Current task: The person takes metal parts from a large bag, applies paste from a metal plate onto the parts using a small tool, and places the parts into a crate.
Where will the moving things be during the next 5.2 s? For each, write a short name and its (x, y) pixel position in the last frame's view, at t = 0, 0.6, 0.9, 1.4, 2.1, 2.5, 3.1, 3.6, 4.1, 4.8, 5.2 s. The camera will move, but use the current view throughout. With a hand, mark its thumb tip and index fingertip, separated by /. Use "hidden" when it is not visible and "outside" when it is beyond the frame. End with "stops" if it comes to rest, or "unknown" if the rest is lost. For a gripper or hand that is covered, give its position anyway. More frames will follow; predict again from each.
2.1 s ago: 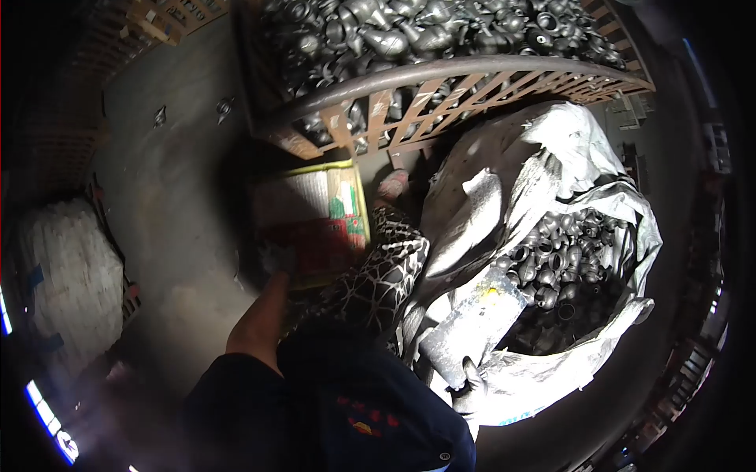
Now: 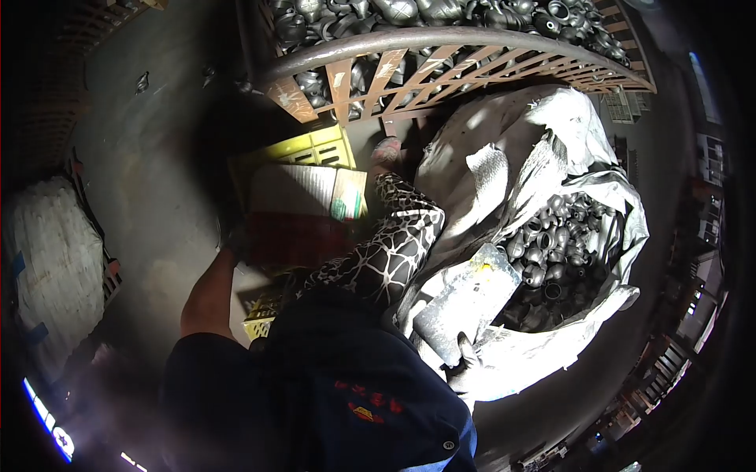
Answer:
yellow crate with cardboard top: (301, 216) (308, 200) (333, 172) hidden hidden hidden hidden hidden hidden hidden hidden
rectangular metal plate with paste: hidden (469, 310) (479, 321) (498, 301) (505, 297) (476, 289) (476, 294) (467, 282) (461, 299) (421, 335) (408, 347)
small thin metal tool: hidden hidden hidden hidden (485, 322) (431, 316) (424, 326) (409, 330) (381, 367) hidden hidden
left hand: (260, 230)/(259, 224) (295, 231)/(296, 212) (363, 197)/(383, 172) (375, 160)/(374, 153) (535, 261)/(531, 256) (462, 281)/(470, 285) (462, 284)/(472, 287) (459, 272)/(467, 271) (461, 290)/(461, 289) (420, 332)/(427, 325) (406, 343)/(411, 340)

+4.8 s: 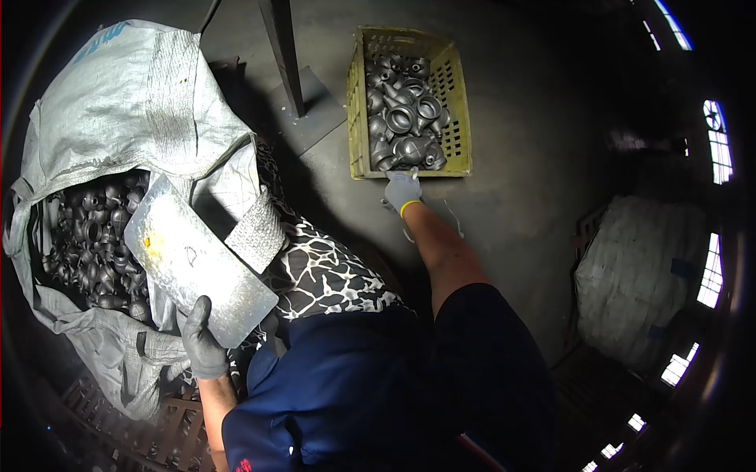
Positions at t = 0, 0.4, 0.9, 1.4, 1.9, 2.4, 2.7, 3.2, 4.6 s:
rectangular metal plate with paste: (200, 262) (215, 239) (217, 240) (219, 241) (220, 242) (214, 248) (195, 257) (153, 345) (174, 181)
yellow crate of metal parts with pull cord: (408, 106) (408, 106) (408, 106) (408, 106) (408, 106) (407, 106) (393, 107) (355, 153) (355, 153)
small thin metal tool: hidden hidden hidden hidden hidden hidden (362, 197) (190, 289) (203, 132)
left hand: (202, 302)/(194, 277) (219, 279)/(214, 253) (217, 278)/(220, 259) (217, 277)/(225, 260) (219, 278)/(223, 260) (219, 284)/(214, 260) (212, 292)/(200, 261) (187, 361)/(175, 334) (175, 363)/(178, 344)
right hand: (394, 184)/(387, 173) (392, 192)/(392, 190) (391, 176)/(384, 171) (402, 175)/(401, 173) (394, 178)/(392, 178) (399, 189)/(399, 190) (366, 201)/(358, 204) (215, 297)/(187, 277) (212, 152)/(203, 138)

